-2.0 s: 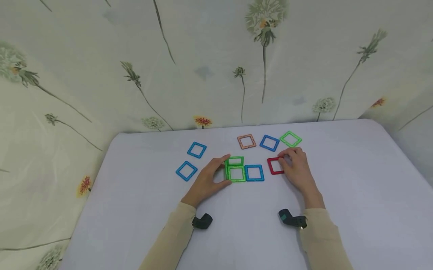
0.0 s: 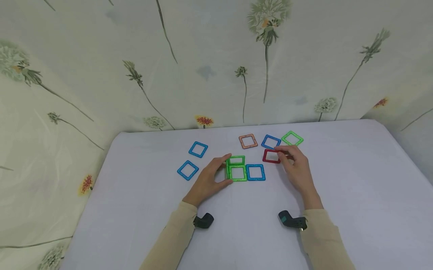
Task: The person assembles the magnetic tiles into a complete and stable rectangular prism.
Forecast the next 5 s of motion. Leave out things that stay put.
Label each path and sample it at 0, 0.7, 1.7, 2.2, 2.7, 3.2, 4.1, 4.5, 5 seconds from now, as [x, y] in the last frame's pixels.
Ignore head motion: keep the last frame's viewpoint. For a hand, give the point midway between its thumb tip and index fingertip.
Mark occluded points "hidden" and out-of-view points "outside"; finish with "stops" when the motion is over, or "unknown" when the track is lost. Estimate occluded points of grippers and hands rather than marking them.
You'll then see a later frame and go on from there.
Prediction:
red square magnetic tile: [272, 156] [270, 156] [267, 158] [266, 158] [264, 158] [263, 158] [260, 159] [258, 159] [256, 160]
right hand: [283, 150] [280, 151] [278, 152] [276, 152] [275, 152] [273, 152] [269, 154] stops

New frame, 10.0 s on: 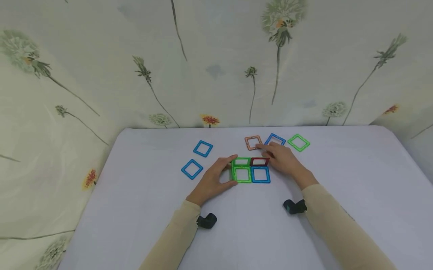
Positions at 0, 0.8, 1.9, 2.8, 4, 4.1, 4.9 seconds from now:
orange and blue square magnetic tile: [254, 143] [255, 148] [260, 145] [264, 148] [276, 156] [277, 158] [280, 159]
right hand: [266, 150] [267, 153] [273, 149] [277, 152] [285, 160] stops

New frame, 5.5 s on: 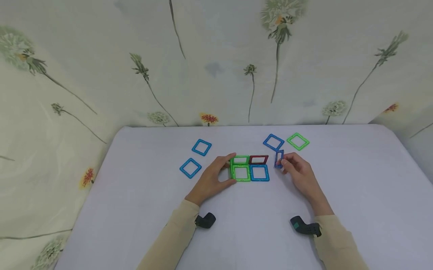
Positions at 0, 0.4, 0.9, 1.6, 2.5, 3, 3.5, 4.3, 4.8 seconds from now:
orange and blue square magnetic tile: [279, 159] [279, 160] [278, 161] [276, 164] [275, 167] [274, 168] stops

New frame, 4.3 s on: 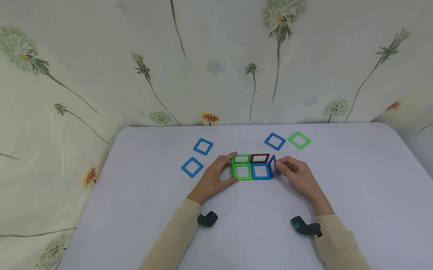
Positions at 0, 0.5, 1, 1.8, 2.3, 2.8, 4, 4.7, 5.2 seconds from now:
right hand: [282, 164] [281, 164] [280, 164] [280, 165] [280, 164] [281, 163] [282, 144] [282, 144] [281, 147]

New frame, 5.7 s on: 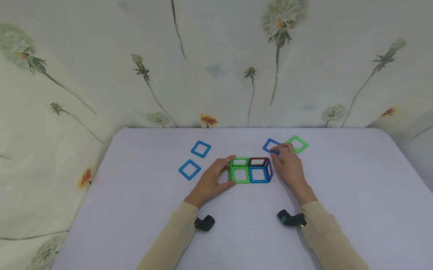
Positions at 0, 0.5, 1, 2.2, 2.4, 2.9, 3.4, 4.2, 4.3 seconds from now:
orange and blue square magnetic tile: [273, 146] [273, 147] [278, 144] [283, 145] [283, 146] [281, 146] [278, 146] [268, 152] [267, 153]
right hand: [278, 151] [279, 152] [288, 147] [297, 147] [297, 146] [295, 146] [294, 146] [285, 149] [284, 150]

